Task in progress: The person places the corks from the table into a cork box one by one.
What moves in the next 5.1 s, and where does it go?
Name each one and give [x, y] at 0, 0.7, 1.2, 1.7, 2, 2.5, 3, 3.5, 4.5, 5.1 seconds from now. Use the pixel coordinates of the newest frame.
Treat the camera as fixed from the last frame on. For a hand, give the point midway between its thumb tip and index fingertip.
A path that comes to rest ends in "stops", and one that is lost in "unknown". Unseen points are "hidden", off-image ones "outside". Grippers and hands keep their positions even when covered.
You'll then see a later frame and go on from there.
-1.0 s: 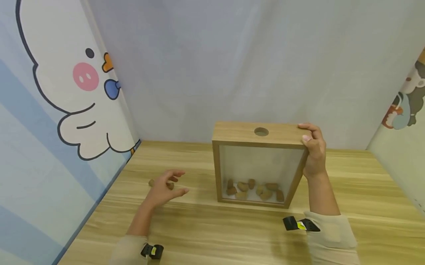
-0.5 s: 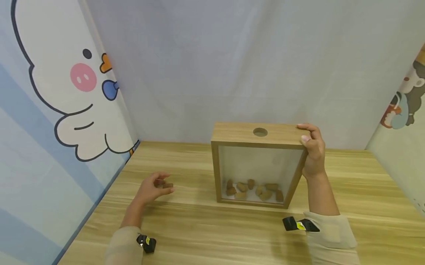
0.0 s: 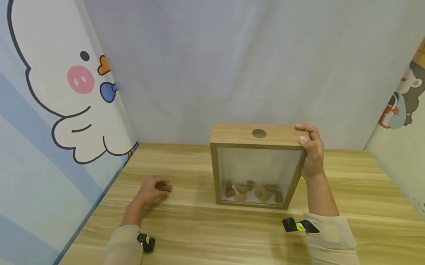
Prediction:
brown cork: [167, 188] [172, 188] [185, 186] [196, 173] [195, 161] [206, 143] [235, 123] [258, 119] hidden hidden
left hand: [169, 184] [174, 184] [185, 184] [195, 171] [195, 160] [206, 143] [234, 125] [256, 120] [256, 136] [233, 184]

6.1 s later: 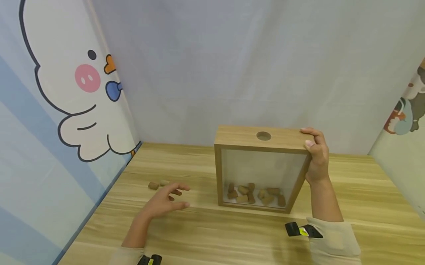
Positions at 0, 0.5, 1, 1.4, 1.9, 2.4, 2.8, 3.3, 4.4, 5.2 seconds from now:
short brown cork: [153, 185] [153, 185] [153, 185] [153, 185] [152, 184] [150, 186] [154, 184] [161, 181] [192, 164] [212, 138]
left hand: [188, 191] [170, 187] [158, 180] [156, 179] [158, 182] [156, 181] [156, 184] [164, 178] [196, 159] [217, 137]

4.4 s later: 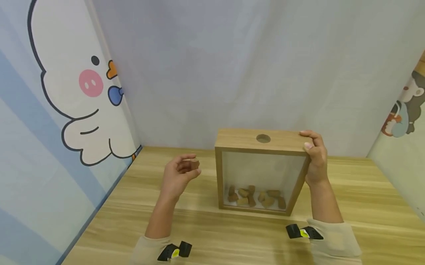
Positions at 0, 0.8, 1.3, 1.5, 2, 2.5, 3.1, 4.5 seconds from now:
short brown cork: [194, 165] [216, 139] [249, 124] [260, 124] [267, 127] hidden hidden hidden
left hand: [197, 162] [217, 139] [249, 126] [259, 126] [265, 129] [260, 128] [239, 146] [200, 182]

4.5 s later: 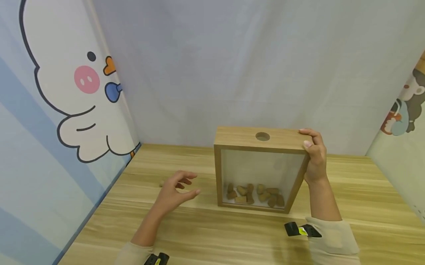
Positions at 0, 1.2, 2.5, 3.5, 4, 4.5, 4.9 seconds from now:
pale slender cork: [163, 183] [163, 183] [165, 183] [175, 173] [193, 165] [199, 141] [216, 129]
left hand: [197, 180] [170, 181] [164, 181] [173, 169] [192, 161] [199, 138] [216, 128]

